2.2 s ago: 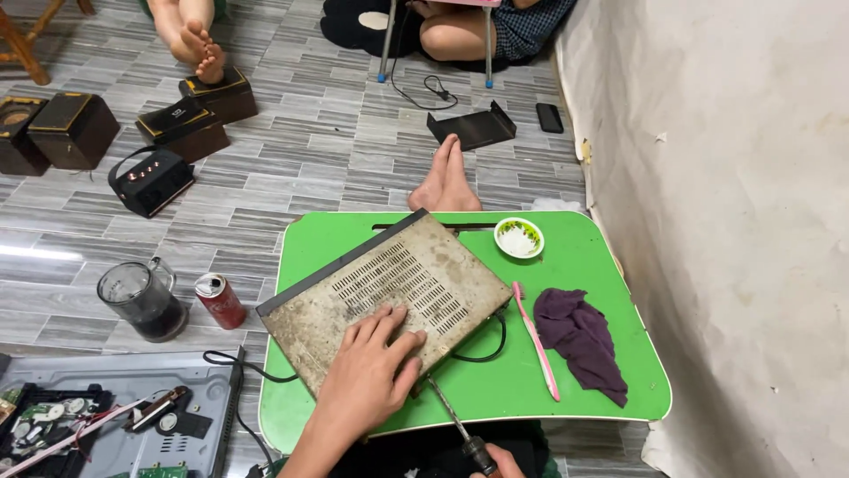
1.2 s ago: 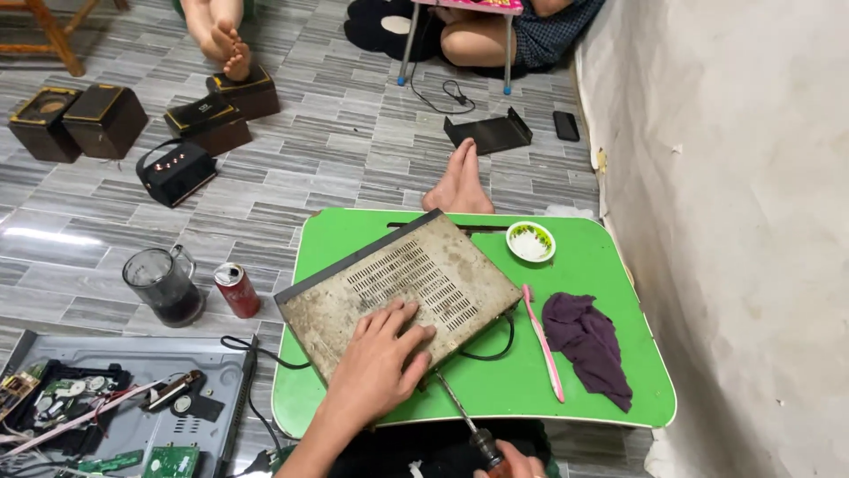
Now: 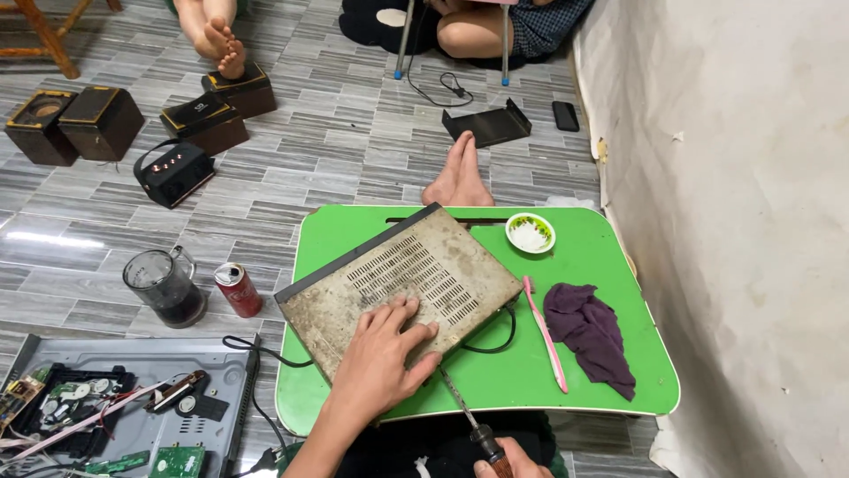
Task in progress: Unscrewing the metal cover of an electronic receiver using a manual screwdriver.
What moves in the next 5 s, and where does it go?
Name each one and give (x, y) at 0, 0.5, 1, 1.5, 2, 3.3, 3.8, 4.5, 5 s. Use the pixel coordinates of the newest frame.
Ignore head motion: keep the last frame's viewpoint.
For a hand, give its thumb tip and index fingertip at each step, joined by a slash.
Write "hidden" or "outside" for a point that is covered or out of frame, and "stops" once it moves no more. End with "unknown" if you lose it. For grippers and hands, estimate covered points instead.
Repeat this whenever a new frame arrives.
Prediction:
orange-handled screwdriver: (483, 437) (484, 434) (486, 433) (492, 433) (489, 431) (488, 435) (486, 432) (491, 431) (518, 440)
left hand: (435, 357)/(431, 332) (437, 359)/(431, 335) (438, 356)/(433, 334) (440, 357)/(434, 332) (439, 355)/(433, 332) (441, 359)/(435, 331) (441, 358)/(435, 330) (428, 345)/(435, 327) (422, 338)/(434, 321)
right hand: (485, 468)/(490, 450) (484, 465)/(487, 461) (494, 457)/(485, 464) (493, 460)/(508, 435) (494, 463)/(498, 442) (490, 466)/(499, 437) (488, 465)/(495, 438) (496, 463)/(490, 446) (524, 476)/(523, 448)

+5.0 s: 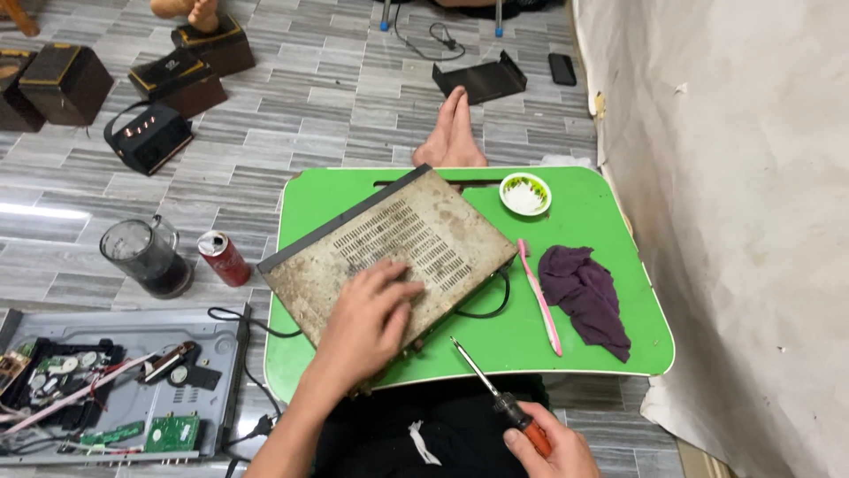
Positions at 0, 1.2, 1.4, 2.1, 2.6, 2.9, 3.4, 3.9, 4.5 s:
orange-handled screwdriver: (507, 405) (455, 418) (454, 419) (449, 429) (452, 424) (456, 423) (460, 420) (468, 416) (470, 412)
left hand: (405, 308)/(417, 290) (405, 373)/(417, 357) (404, 374)/(415, 357) (348, 373)/(348, 363) (367, 348)/(368, 345) stops
right hand: (512, 439)/(512, 413) (463, 457)/(467, 419) (460, 458)/(466, 416) (476, 444)/(443, 417) (464, 452)/(454, 414) (456, 456)/(466, 411) (478, 450)/(490, 424) (519, 454)/(517, 423) (503, 461)/(527, 436)

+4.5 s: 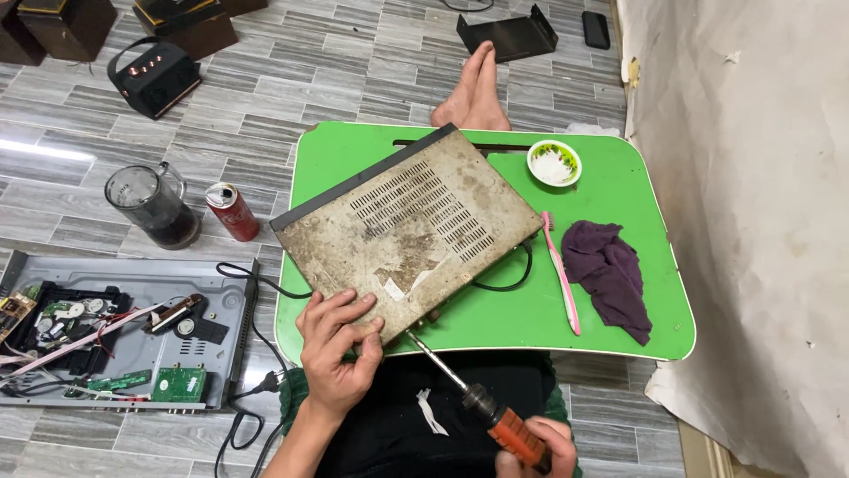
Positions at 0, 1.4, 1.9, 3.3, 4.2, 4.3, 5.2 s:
orange-handled screwdriver: (478, 398) (473, 405) (474, 404) (478, 406) (472, 408) (471, 411) (575, 399)
left hand: (378, 332)/(381, 328) (377, 334)/(383, 328) (377, 334)/(383, 328) (380, 339)/(385, 331) (400, 347)/(419, 333) (405, 341)/(421, 333) (551, 313)/(558, 306)
right hand: (508, 449)/(536, 426) (499, 450)/(534, 418) (525, 447)/(535, 418) (574, 437)/(512, 409) (489, 463)/(528, 421) (481, 462)/(521, 430) (581, 447)/(585, 409)

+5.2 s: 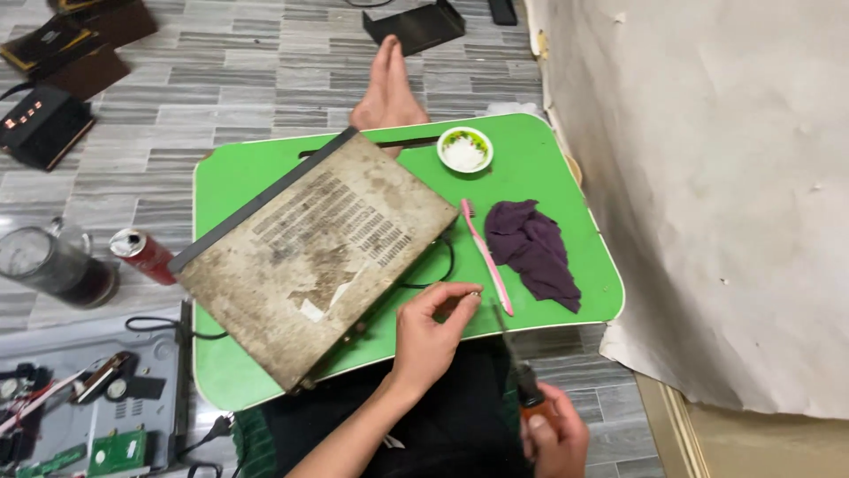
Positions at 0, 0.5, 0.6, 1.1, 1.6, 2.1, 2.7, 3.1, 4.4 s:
orange-handled screwdriver: (524, 378) (563, 369) (562, 369) (483, 424) (450, 367) (450, 338) (461, 394) (426, 401) (429, 392)
small silver screw: (475, 293) (482, 305) (484, 307) (490, 317) stops
left hand: (473, 303)/(478, 294) (476, 319)/(482, 303) (475, 319)/(480, 301) (383, 429)/(391, 412) (206, 304)/(170, 278) (233, 307)/(171, 288) (239, 300)/(174, 283) (245, 342)/(191, 311) (361, 367)/(372, 352)
right hand: (535, 424)/(535, 386) (570, 408)/(565, 379) (570, 406)/(564, 380) (504, 467)/(496, 420) (473, 408)/(463, 371) (465, 372)/(458, 343) (487, 430)/(471, 391) (457, 435)/(439, 397) (455, 424)/(443, 386)

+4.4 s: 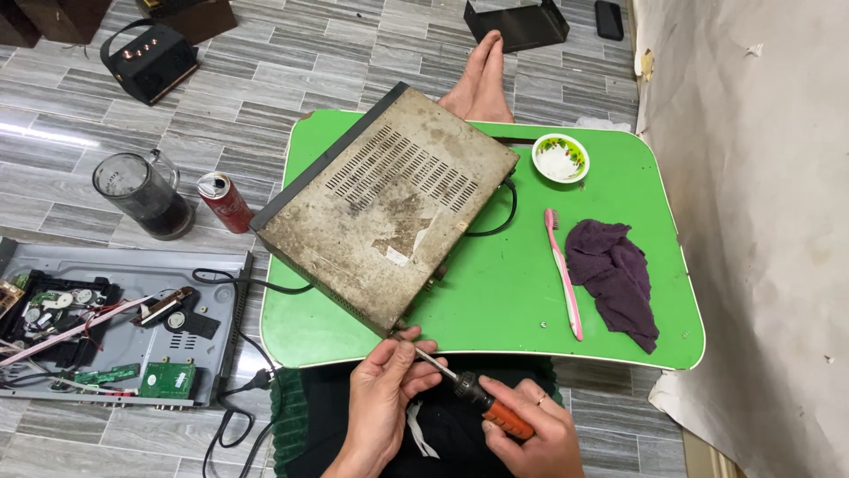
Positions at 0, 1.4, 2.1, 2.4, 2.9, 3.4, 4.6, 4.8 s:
left hand: (406, 346)/(418, 334) (421, 262)/(397, 220) (419, 262)/(402, 226) (424, 263)/(406, 225) stops
right hand: (489, 426)/(485, 385) (514, 396)/(483, 386) (486, 416)/(490, 388) (564, 388)/(511, 368) (508, 434)/(529, 397) (506, 437)/(523, 397) (514, 419)/(524, 394) (524, 415)/(525, 393)

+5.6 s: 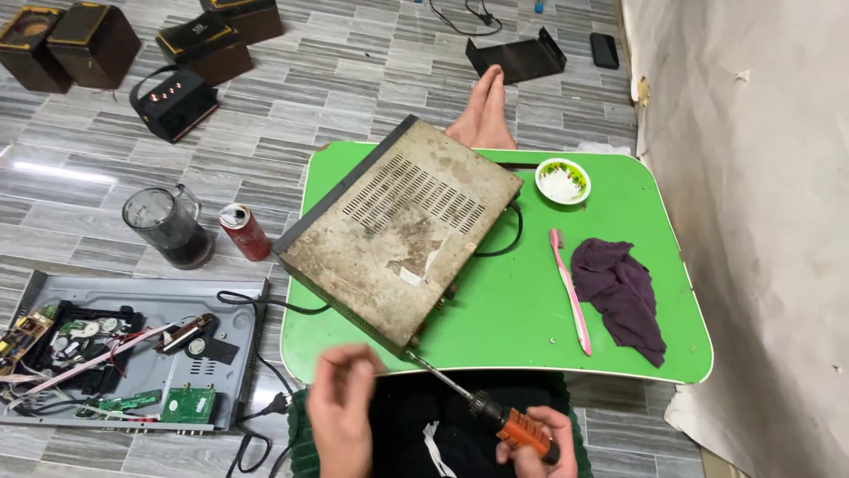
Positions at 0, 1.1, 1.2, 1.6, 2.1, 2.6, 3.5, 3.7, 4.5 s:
dirty metal receiver: (399, 231) (399, 231) (399, 231) (399, 231) (399, 231) (399, 231) (399, 231) (399, 231) (378, 223)
orange-handled screwdriver: (484, 405) (481, 410) (482, 414) (574, 433) (619, 426) (613, 425) (612, 413) (636, 358) (603, 319)
left hand: (368, 370)/(368, 354) (404, 359)/(419, 349) (407, 360)/(421, 352) (488, 340)/(506, 338) (536, 347)/(544, 319) (543, 340)/(543, 333) (519, 341)/(523, 322) (512, 297)/(509, 271) (419, 279)/(448, 236)
right hand: (526, 449)/(533, 414) (514, 458)/(527, 425) (514, 463)/(530, 430) outside/(613, 438) (664, 468)/(649, 436) (661, 465)/(641, 437) (661, 453)/(639, 424) (653, 418)/(650, 366) (605, 348)/(603, 329)

